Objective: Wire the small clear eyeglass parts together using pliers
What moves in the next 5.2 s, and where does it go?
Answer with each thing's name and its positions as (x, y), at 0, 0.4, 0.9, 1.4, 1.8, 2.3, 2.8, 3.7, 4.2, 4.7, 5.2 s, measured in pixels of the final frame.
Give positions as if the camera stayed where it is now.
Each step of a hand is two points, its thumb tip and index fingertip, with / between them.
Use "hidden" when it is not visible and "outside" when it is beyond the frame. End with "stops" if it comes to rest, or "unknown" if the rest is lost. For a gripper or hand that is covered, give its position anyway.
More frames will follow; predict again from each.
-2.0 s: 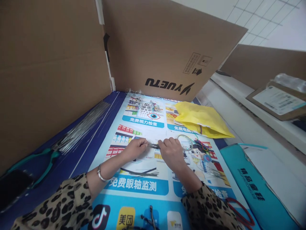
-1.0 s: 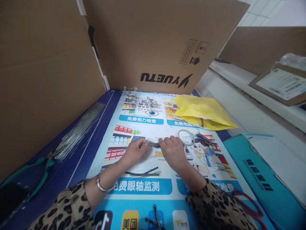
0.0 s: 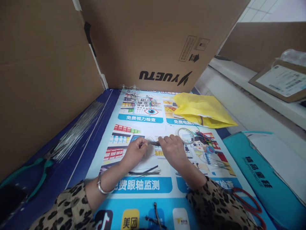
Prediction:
black needle-nose pliers: (157, 143) (157, 143) (157, 144) (164, 140) (159, 144) stops
right hand: (163, 142)/(160, 139) (163, 143)/(160, 140) (163, 143)/(160, 140) (167, 141)/(164, 138) (165, 143)/(164, 143) (164, 143)/(163, 143) (163, 144)/(162, 144) (163, 148)/(163, 148) stops

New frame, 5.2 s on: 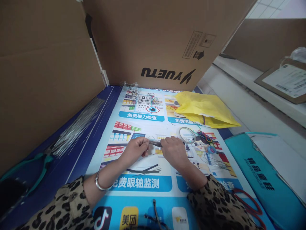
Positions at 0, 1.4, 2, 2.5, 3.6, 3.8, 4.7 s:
black needle-nose pliers: (158, 144) (163, 140) (164, 139) (163, 142) stops
right hand: (164, 144)/(164, 146) (167, 142)/(167, 141) (168, 140)/(167, 139) (170, 143)/(169, 144) (164, 145)/(168, 147) (164, 146)/(167, 147) (160, 145)/(164, 149)

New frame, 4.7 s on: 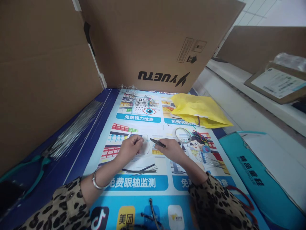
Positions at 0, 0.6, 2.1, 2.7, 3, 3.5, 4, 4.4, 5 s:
right hand: (156, 146)/(160, 149) (150, 147)/(153, 148) (150, 146)/(154, 147) (155, 144)/(158, 146) (156, 145)/(160, 146) (155, 147)/(160, 151) (155, 148)/(161, 151) (157, 147)/(161, 149) (157, 144)/(161, 146)

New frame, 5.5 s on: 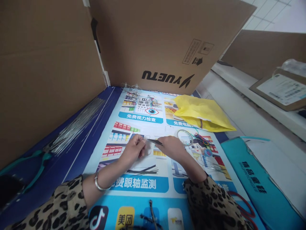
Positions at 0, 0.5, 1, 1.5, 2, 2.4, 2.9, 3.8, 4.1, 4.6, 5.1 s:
black needle-nose pliers: (157, 142) (157, 140) (156, 140) (156, 139) (156, 139) (157, 138) (156, 138) (155, 135) (154, 136) (155, 136) (155, 145)
left hand: (147, 139)/(144, 145) (142, 136)/(142, 142) (144, 137)/(143, 143) (150, 144)/(148, 148) (151, 145)/(150, 147) (151, 142)/(150, 147) (150, 142)/(151, 147) (149, 140)/(148, 143) (150, 140)/(147, 144) (151, 142)/(144, 143) (148, 142)/(144, 140)
right hand: (157, 145)/(160, 145) (151, 144)/(152, 144) (150, 143)/(151, 142) (151, 142)/(152, 144) (151, 144)/(153, 146) (152, 142)/(153, 143) (152, 142)/(153, 143) (151, 139)/(151, 140) (151, 140)/(151, 141) (151, 140)/(151, 142) (158, 147)/(157, 145)

